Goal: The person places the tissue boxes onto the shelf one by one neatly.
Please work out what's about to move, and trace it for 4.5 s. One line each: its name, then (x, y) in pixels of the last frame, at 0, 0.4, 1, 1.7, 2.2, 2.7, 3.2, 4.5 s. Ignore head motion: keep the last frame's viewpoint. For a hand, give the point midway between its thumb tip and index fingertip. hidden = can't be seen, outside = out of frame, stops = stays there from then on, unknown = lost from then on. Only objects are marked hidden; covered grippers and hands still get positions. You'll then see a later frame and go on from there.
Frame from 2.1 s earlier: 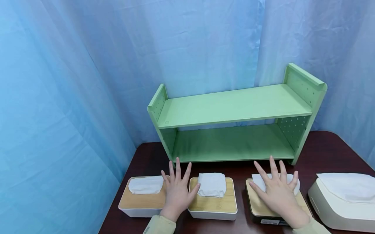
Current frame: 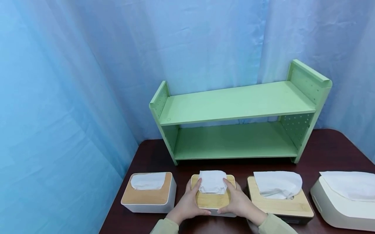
small white tissue box with bamboo lid: (213, 193) (213, 193) (214, 175) (213, 161) (212, 159) (212, 156) (210, 152) (210, 150)
left hand: (208, 193) (208, 192) (207, 176) (209, 162) (208, 160) (207, 157) (206, 152) (209, 173)
right hand: (223, 194) (223, 193) (225, 177) (225, 161) (223, 159) (222, 156) (221, 150) (224, 173)

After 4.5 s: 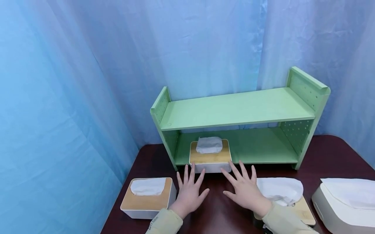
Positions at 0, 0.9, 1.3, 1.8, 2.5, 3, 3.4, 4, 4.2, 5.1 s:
small white tissue box with bamboo lid: (210, 155) (206, 150) (204, 146) (203, 143) stops
left hand: (209, 178) (205, 168) (204, 163) (202, 158) unknown
right hand: (225, 179) (220, 169) (218, 164) unknown

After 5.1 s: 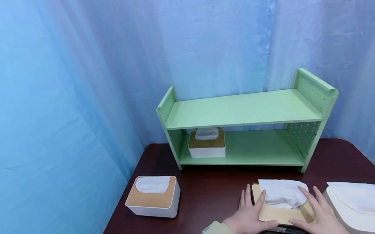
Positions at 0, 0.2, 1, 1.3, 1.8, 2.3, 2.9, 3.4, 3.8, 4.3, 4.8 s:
black tissue box with wooden lid: (284, 206) (283, 206) (282, 206) (280, 206) (276, 205) (265, 190) (260, 171) (260, 169) (259, 164) (258, 159) (257, 155)
left hand: (273, 203) (275, 207) (273, 208) (270, 208) (266, 207) (256, 195) (250, 176) (250, 174) (249, 168) (248, 162) (248, 159)
right hand: (297, 198) (294, 203) (290, 208) (287, 209) (285, 208) (276, 195) (269, 176) (269, 174) (268, 169) (268, 161) (268, 158)

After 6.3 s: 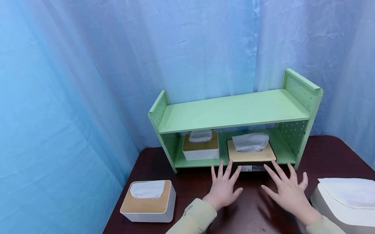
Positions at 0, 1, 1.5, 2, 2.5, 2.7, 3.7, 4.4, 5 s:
black tissue box with wooden lid: (251, 153) (250, 144) stops
right hand: (264, 173) (262, 161) (261, 158) (261, 162) (263, 172) (262, 176) (258, 183) (249, 185) (232, 177)

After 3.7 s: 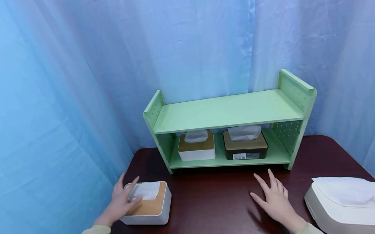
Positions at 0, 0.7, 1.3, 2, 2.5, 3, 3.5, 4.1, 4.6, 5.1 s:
white tissue box with orange wood lid: (144, 203) (144, 202) (147, 202) (156, 201) (165, 200) (178, 199) (192, 196) (206, 195) (216, 196) (222, 197)
left hand: (145, 186) (133, 193) (138, 197) (147, 196) (157, 196) (170, 196) (184, 194) (200, 195) (208, 196) (210, 198)
right hand: (254, 183) (244, 185) (227, 177) (196, 193) (188, 197) (192, 200) (203, 198) (218, 198) (228, 198) (234, 200)

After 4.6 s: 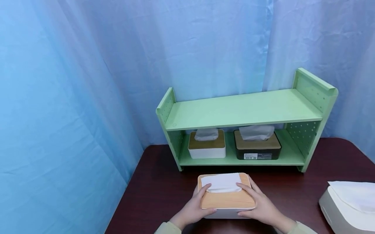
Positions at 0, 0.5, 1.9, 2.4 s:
white tissue box with orange wood lid: (226, 195) (232, 197) (228, 192) (225, 180)
left hand: (218, 194) (220, 197) (216, 195) (210, 187)
right hand: (238, 198) (244, 200) (243, 197) (241, 186)

